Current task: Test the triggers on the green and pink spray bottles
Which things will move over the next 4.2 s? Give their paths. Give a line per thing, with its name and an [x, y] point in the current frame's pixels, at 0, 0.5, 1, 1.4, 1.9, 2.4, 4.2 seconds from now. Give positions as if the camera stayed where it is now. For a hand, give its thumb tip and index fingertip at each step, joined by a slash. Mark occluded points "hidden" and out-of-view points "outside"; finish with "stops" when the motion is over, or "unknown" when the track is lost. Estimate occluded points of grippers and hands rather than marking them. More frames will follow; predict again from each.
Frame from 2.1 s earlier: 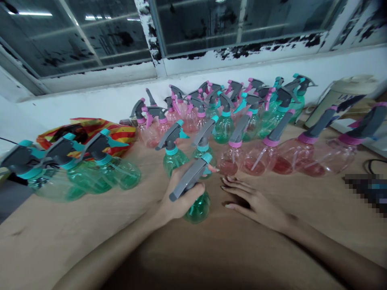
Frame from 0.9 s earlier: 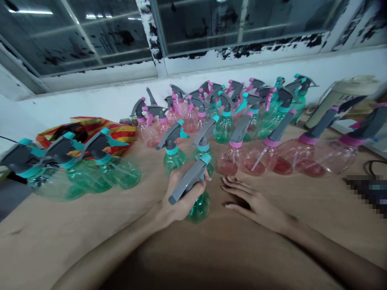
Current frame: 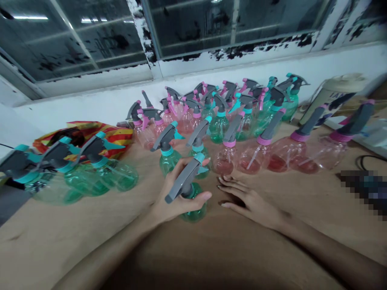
green spray bottle: [191, 191] [191, 196] [135, 203] [140, 175] [142, 166] [142, 162] [142, 162]
green spray bottle: [169, 154] [169, 154] [169, 154] [169, 154] [169, 154] [170, 161] [199, 202]
left hand: [208, 191]/[208, 162] [192, 200]/[187, 186] [131, 208]/[126, 199] [136, 177]/[132, 172] [140, 164]/[135, 157] [133, 186]/[118, 166] [210, 190]/[217, 174]
right hand: [225, 206]/[218, 187] [225, 206]/[218, 188] [223, 212]/[218, 192] [202, 198]/[202, 186] [164, 176]/[178, 156] [163, 171]/[177, 157] [229, 213]/[220, 193]

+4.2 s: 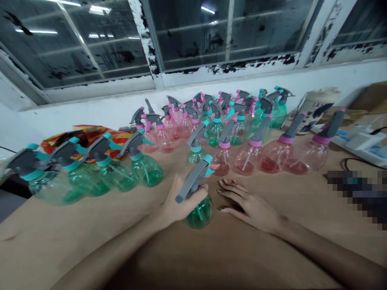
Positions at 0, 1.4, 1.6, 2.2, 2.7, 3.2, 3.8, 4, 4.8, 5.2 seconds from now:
left hand: [207, 185]/[213, 171] [205, 185]/[210, 171] [205, 184]/[211, 168] [207, 185]/[211, 180] [208, 185]/[213, 176] [209, 182]/[210, 176] [208, 182]/[207, 181] [208, 182]/[207, 182] [206, 181]/[208, 183] [206, 181]/[207, 177]
right hand: [225, 212]/[218, 193] [230, 206]/[222, 187] [230, 206]/[222, 185] [227, 212]/[220, 191] stops

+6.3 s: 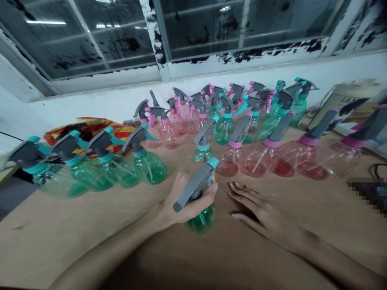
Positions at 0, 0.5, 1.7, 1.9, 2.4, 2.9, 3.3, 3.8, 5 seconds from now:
green spray bottle: [199, 199] [201, 198] [174, 167] [176, 163] [176, 157] stops
green spray bottle: [204, 147] [204, 147] [204, 147] [204, 147] [204, 153] [204, 171] [206, 233] [206, 233] [215, 200]
left hand: [213, 186]/[215, 186] [223, 199]/[219, 167] [180, 167]/[174, 163] [181, 162]/[175, 158] [181, 156]/[174, 147] [178, 201]/[169, 175] [230, 231]/[218, 184] [220, 217]/[221, 197] [227, 190]/[231, 183]
right hand: [238, 216]/[228, 193] [236, 215]/[228, 193] [224, 184]/[222, 173] [210, 171]/[215, 155] [195, 161]/[210, 144] [196, 184]/[211, 167] [194, 268]/[210, 219] [240, 228]/[234, 198] [238, 206]/[230, 190]

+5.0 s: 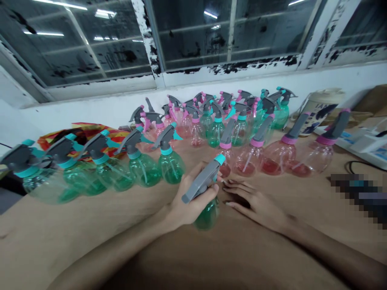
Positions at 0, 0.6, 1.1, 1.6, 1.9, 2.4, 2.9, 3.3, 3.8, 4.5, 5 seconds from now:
green spray bottle: [205, 196] [205, 193] [205, 193] [199, 187] stops
left hand: [216, 185]/[219, 179] [212, 187]/[210, 188] [213, 186]/[221, 173] [208, 179]/[210, 174] [207, 179]/[209, 173] [207, 180]/[211, 173] [207, 180]/[212, 172] [207, 178]/[211, 174] [207, 180]/[211, 171] [208, 179]/[211, 173] [207, 180]/[211, 169]

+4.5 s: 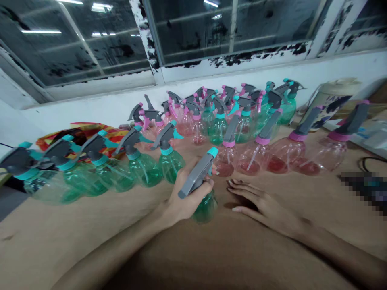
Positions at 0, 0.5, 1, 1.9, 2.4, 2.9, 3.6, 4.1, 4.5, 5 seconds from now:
green spray bottle: [202, 188] [203, 188] [203, 188] [203, 187] [202, 187] [200, 190] [201, 158] [198, 154] [196, 149] [196, 149]
left hand: [210, 181]/[213, 174] [209, 181]/[213, 170] [209, 181]/[215, 175] [209, 178]/[214, 170] [217, 180]/[215, 161] [201, 196]/[192, 161] [162, 236]/[169, 221] [175, 227]/[181, 214] [191, 215]/[195, 202] [206, 219]/[209, 206]

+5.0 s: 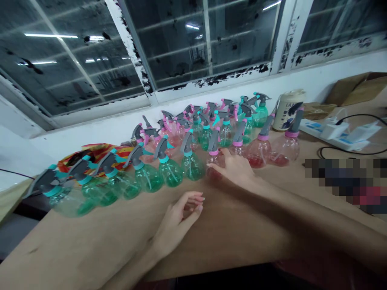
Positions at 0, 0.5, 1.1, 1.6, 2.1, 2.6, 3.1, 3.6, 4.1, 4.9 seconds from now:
pink spray bottle: [214, 158] [210, 195] [196, 199] [201, 186] [201, 184] stops
left hand: [200, 206]/[201, 198] [222, 197]/[209, 169] [200, 188]/[205, 180] [206, 178]/[211, 174] [207, 177]/[212, 174] [207, 177]/[211, 174] [206, 178]/[216, 169] [205, 178]/[210, 176] unknown
right hand: [210, 163]/[221, 151] [208, 207]/[217, 192] [208, 219]/[207, 191] [220, 201]/[214, 183] stops

